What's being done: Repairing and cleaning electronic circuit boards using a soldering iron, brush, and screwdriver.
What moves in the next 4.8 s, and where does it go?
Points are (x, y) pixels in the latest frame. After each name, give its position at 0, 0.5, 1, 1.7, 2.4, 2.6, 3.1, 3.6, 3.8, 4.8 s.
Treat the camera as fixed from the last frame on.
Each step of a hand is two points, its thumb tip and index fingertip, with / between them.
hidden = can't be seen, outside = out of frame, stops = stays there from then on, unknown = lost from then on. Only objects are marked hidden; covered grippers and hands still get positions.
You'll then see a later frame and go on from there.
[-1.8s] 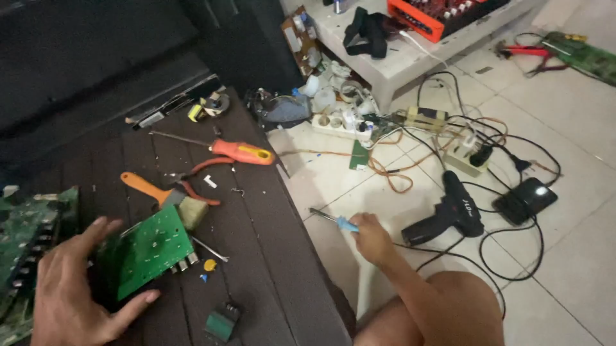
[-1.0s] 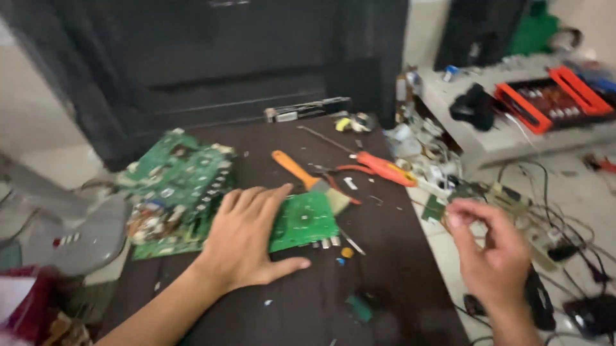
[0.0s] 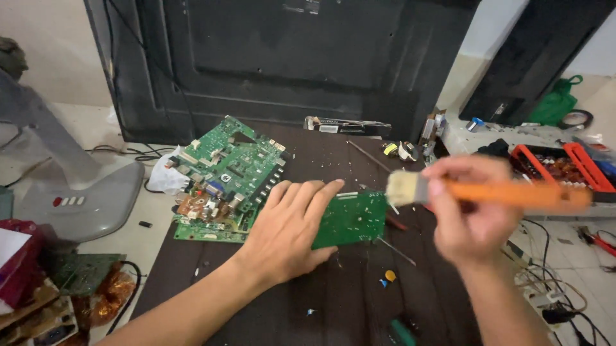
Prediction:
small green circuit board: (344, 219) (339, 213) (342, 211) (346, 209) (342, 212) (345, 213) (347, 212) (342, 216) (345, 210) (351, 201)
orange-handled brush: (486, 193) (399, 229) (397, 239) (371, 263) (412, 225) (409, 223) (379, 265) (401, 231) (389, 252) (379, 280)
left hand: (332, 248)/(337, 178) (333, 245)/(329, 185) (329, 247)/(327, 182) (324, 251)/(326, 185) (333, 249)/(323, 186) (334, 249)/(326, 187) (327, 253)/(325, 186) (332, 247)/(327, 184) (331, 252)/(334, 186) (332, 239)/(330, 170)
right hand: (436, 174)/(455, 157) (373, 232)/(367, 224) (371, 237)/(367, 231) (352, 245)/(344, 233) (382, 223)/(374, 216) (380, 227)/(370, 222) (361, 253)/(350, 246) (373, 221)/(363, 208) (347, 250)/(340, 237) (354, 240)/(347, 230)

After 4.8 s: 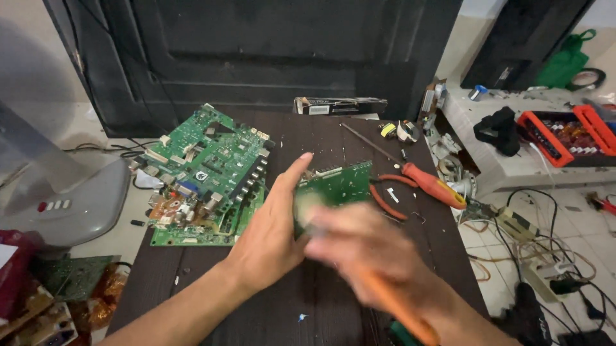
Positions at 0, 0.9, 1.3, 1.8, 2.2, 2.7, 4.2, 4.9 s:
small green circuit board: (333, 193) (333, 193) (331, 195) (355, 200) (332, 179) (309, 187) (336, 189) (335, 192)
orange-handled brush: (369, 277) (395, 238) (396, 241) (419, 209) (405, 228) (348, 265) (362, 274) (393, 240)
left hand: (315, 236)/(306, 160) (307, 222)/(309, 177) (308, 219)/(316, 175) (310, 227)/(331, 211) (317, 212)/(324, 187) (258, 153)/(317, 136) (298, 155)/(356, 159) (296, 159)/(357, 166)
right hand: (334, 240)/(324, 231) (372, 208)/(369, 194) (365, 220)/(362, 206) (389, 191)/(387, 173) (368, 209)/(393, 201) (323, 258)/(318, 242) (316, 269)/(304, 264) (329, 245)/(332, 244)

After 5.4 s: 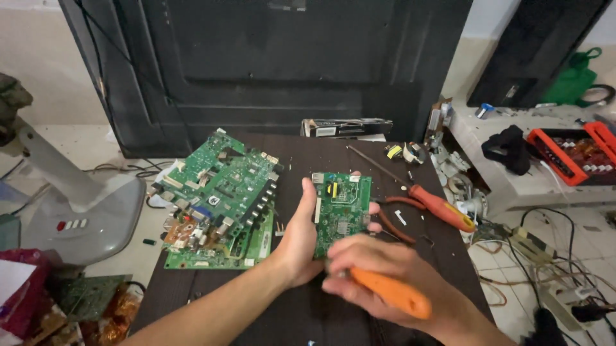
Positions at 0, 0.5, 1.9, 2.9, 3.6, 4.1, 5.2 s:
small green circuit board: (342, 214) (341, 216) (350, 223) (345, 221) (342, 215) (336, 213) (342, 205)
orange-handled brush: (375, 283) (419, 246) (428, 235) (454, 238) (472, 263) (479, 284) (408, 250)
left hand: (300, 175)/(369, 194) (308, 178)/(366, 176) (314, 182)/(365, 188) (309, 184)/(363, 195) (353, 222)/(352, 205) (344, 212)/(344, 199) (318, 189)/(350, 192)
right hand: (332, 295)/(336, 277) (375, 217)/(380, 215) (387, 216)/(386, 206) (397, 235)/(391, 237) (423, 235)/(421, 226) (417, 267)/(417, 259) (372, 234)/(367, 232)

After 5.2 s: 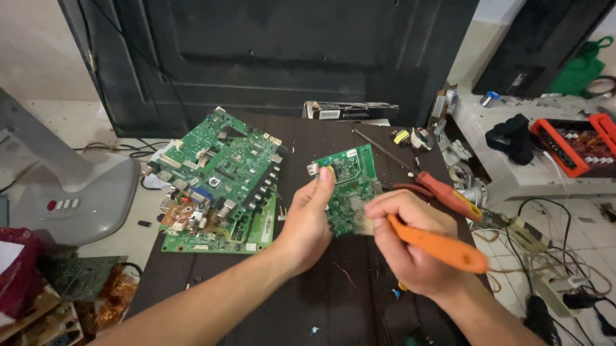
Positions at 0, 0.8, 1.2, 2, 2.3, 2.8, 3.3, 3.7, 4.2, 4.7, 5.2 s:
small green circuit board: (347, 190) (342, 187) (345, 188) (346, 188) (349, 189) (351, 192) (354, 194) (361, 204) (369, 203) (360, 201) (357, 193)
orange-handled brush: (418, 238) (394, 252) (387, 253) (397, 243) (408, 239) (408, 240) (419, 243) (435, 236) (442, 231) (413, 253) (428, 241)
left hand: (323, 173)/(356, 176) (316, 172)/(346, 174) (321, 173)/(348, 182) (327, 177)/(355, 181) (316, 173)/(352, 186) (318, 173)/(361, 172) (324, 181)/(355, 184) (357, 202)/(363, 173) (364, 211)/(372, 181) (354, 204)/(363, 174) (350, 196)/(359, 170)
right hand: (380, 220)/(375, 218) (362, 229)/(356, 223) (353, 243)/(346, 237) (354, 234)/(352, 230) (355, 231)/(357, 218) (355, 236)/(355, 225) (369, 222)/(375, 203) (402, 213)/(411, 188) (406, 198)/(407, 187) (372, 230)/(367, 214) (388, 215)/(383, 199)

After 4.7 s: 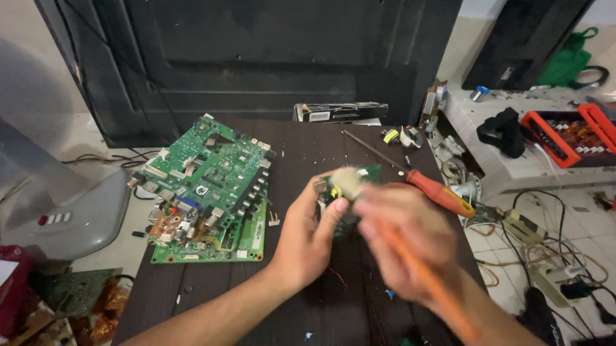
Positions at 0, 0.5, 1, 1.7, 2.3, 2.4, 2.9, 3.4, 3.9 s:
small green circuit board: (348, 202) (346, 194) (341, 195) (340, 191) (339, 188) (337, 187) (337, 190) stops
orange-handled brush: (402, 252) (416, 239) (418, 230) (387, 261) (382, 270) (382, 264) (366, 262) (399, 239) (404, 234)
left hand: (343, 205)/(351, 175) (338, 197)/(346, 170) (335, 194)/(342, 171) (332, 192)/(338, 168) (330, 191)/(339, 176) (329, 190)/(338, 175) (324, 187)/(335, 176) (325, 188)/(335, 181) (321, 186)/(330, 176)
right hand: (361, 231)/(355, 214) (377, 215)/(371, 199) (374, 210)/(369, 194) (348, 236)/(340, 225) (339, 245)/(328, 237) (338, 247)/(326, 239) (336, 249)/(327, 240) (355, 223)/(350, 210) (356, 230)/(346, 220)

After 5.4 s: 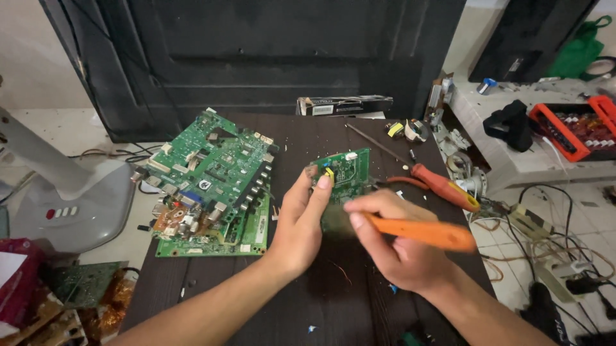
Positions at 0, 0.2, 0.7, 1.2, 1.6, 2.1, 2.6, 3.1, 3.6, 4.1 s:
orange-handled brush: (399, 228) (422, 238) (417, 234) (425, 239) hidden hidden hidden (480, 230) (395, 234) (400, 239)
left hand: (323, 185)/(331, 171) (327, 187)/(343, 175) (332, 195)/(346, 170) (333, 201)/(346, 171) (328, 194)/(342, 171) (333, 194)/(347, 167) (332, 195)/(347, 169) (334, 187)/(348, 171) (331, 185)/(342, 172) (332, 186)/(339, 155)
right hand: (356, 227)/(346, 218) (371, 215)/(366, 203) (371, 221)/(362, 210) (383, 221)/(375, 206) (428, 290)/(435, 284) (457, 218)/(444, 206) (475, 250)/(489, 228) (456, 207)/(418, 188) (355, 213)/(358, 199) (354, 221)/(354, 203)

